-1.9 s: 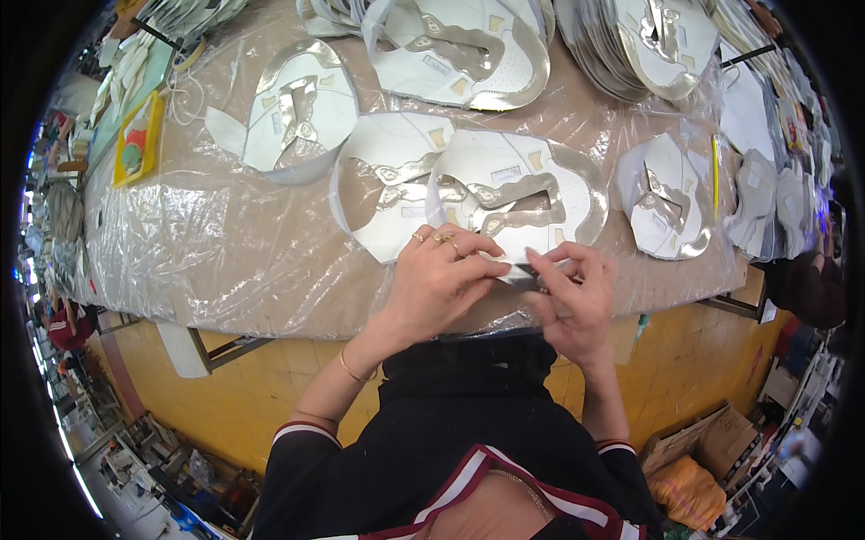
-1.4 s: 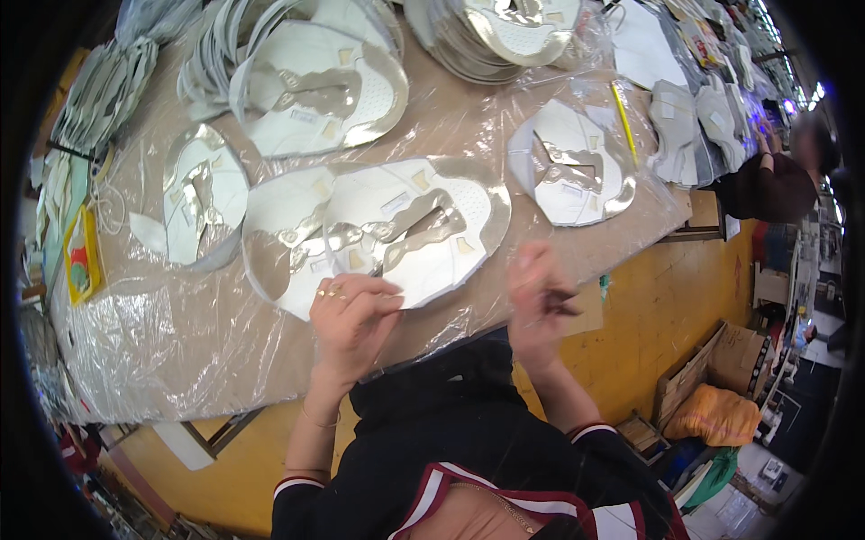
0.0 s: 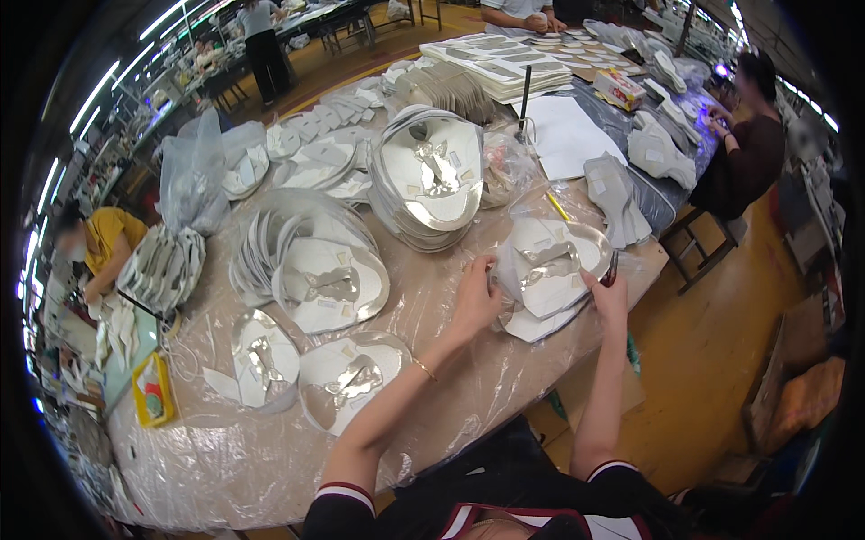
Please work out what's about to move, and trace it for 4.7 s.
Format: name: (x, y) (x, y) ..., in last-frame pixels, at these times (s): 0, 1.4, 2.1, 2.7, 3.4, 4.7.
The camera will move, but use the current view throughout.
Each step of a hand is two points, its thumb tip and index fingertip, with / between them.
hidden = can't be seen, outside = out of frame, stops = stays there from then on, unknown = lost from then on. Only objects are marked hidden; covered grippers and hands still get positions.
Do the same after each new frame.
white and gold shoe upper: (554, 263) (695, 245) (566, 273) stops
white and gold shoe upper: (351, 378) (351, 378) (364, 378) (425, 450) (411, 456) (418, 458)
white and gold shoe upper: (537, 313) (605, 231) (517, 294) stops
thread snips: (611, 271) (694, 326) (429, 340) (468, 371) (423, 382) (422, 384)
left hand: (493, 283)/(490, 255) (534, 433)/(545, 414) (343, 379)/(329, 362) (396, 411)/(404, 398) (398, 414)/(409, 405) (410, 420)/(408, 411)
right hand: (584, 273)/(596, 274) (709, 289)/(717, 278) (421, 343)/(424, 320) (447, 384)/(450, 373) (433, 393)/(405, 376) (432, 390)/(415, 377)

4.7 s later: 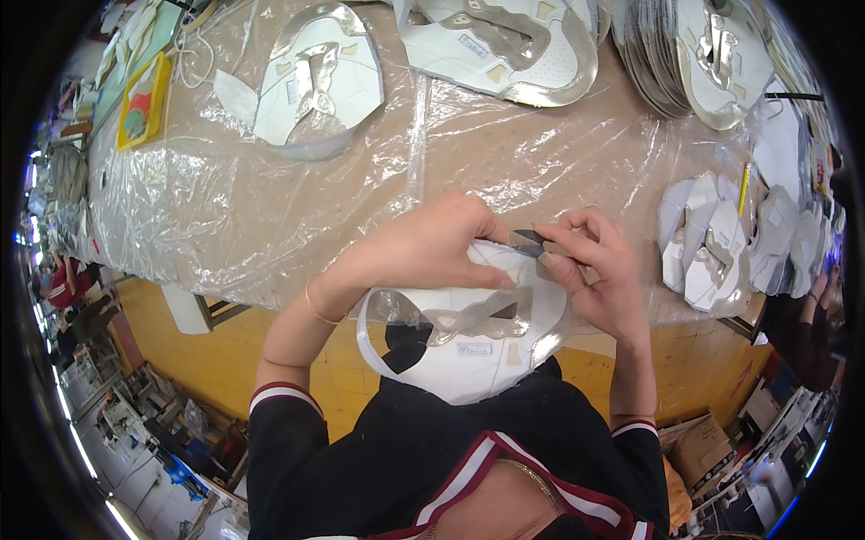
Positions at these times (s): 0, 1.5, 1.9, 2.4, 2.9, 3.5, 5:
white and gold shoe upper: (466, 317) (481, 272) stops
thread snips: (545, 244) (548, 215) (551, 229) (563, 230) (557, 225) (561, 217) (505, 217)
left hand: (504, 283)/(499, 260) (490, 171)/(488, 178) (497, 221)/(493, 209) (492, 218)/(491, 213) (470, 175)/(471, 191) (436, 208)/(421, 176) (460, 219)/(470, 213)
right hand: (550, 262)/(543, 231) (548, 221)/(537, 207) (555, 233)/(546, 223) (559, 234)/(548, 222) (558, 229)/(551, 214) (552, 229)/(551, 202) (500, 234)/(503, 202)

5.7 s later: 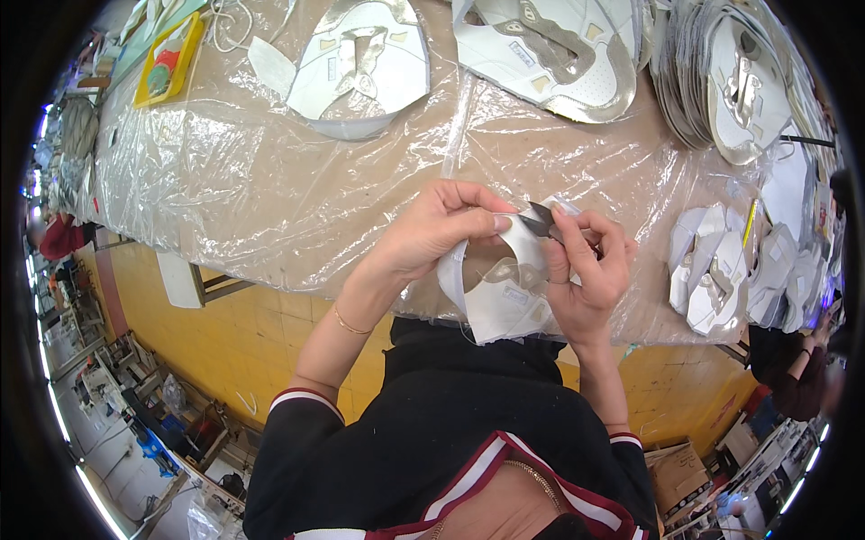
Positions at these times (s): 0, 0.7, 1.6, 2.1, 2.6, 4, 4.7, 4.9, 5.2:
white and gold shoe upper: (514, 274) (517, 274) (520, 272) (522, 268) (525, 268) (556, 284) (551, 305) stops
thread snips: (549, 224) (556, 225) (565, 234) (554, 249) (554, 262) (585, 235) (577, 262) stops
left hand: (501, 220)/(511, 216) (508, 223)/(514, 218) (512, 224)/(520, 218) (505, 202)/(512, 205) (506, 198)/(514, 199) (533, 244)/(532, 234) (530, 263)/(534, 252) stops
right hand: (545, 240)/(552, 213) (551, 244)/(557, 215) (559, 250)/(566, 221) (546, 264)/(555, 231) (550, 274)/(550, 248) (561, 247)/(576, 218) (564, 276)/(580, 235) stops

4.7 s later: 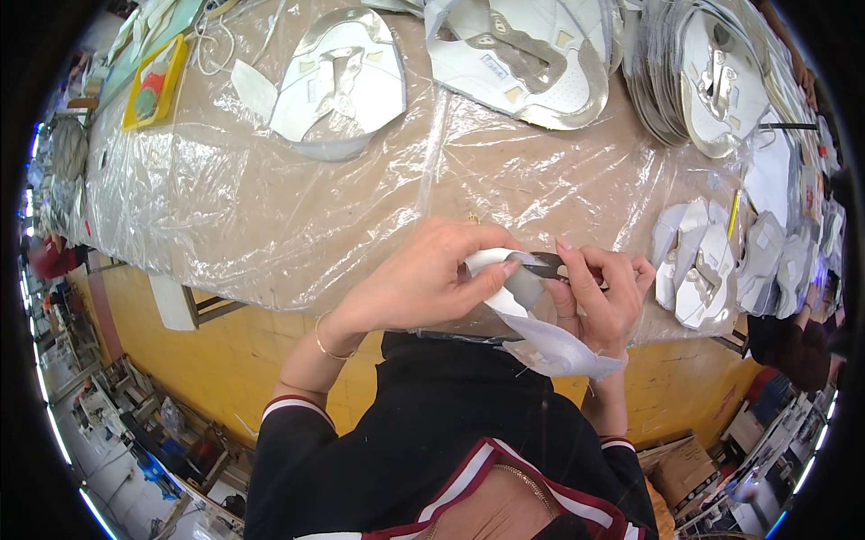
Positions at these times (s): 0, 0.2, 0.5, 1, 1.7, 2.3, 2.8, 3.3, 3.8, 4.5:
white and gold shoe upper: (534, 310) (532, 311) (532, 312) (530, 322) (519, 300) (534, 276) (532, 256) (535, 234) (494, 229) (541, 254)
thread snips: (557, 267) (555, 267) (556, 266) (590, 272) (581, 291) (548, 334) (528, 303) (582, 261) (618, 241) (667, 180)
left hand: (510, 271)/(513, 260) (508, 273)/(512, 260) (511, 272)/(515, 258) (504, 273)/(518, 262) (478, 268)/(500, 267) (488, 278)/(490, 280) (499, 267)/(502, 226) (497, 236)/(507, 211) (429, 220)/(411, 180) (538, 182)/(535, 180)
right hand: (544, 282)/(557, 241) (543, 282)/(554, 243) (545, 278)/(556, 245) (556, 281)/(575, 242) (542, 287)/(547, 273) (543, 298)/(546, 286) (530, 279)/(533, 255) (546, 267)/(572, 222) (587, 231)/(611, 210) (644, 183)/(634, 160)

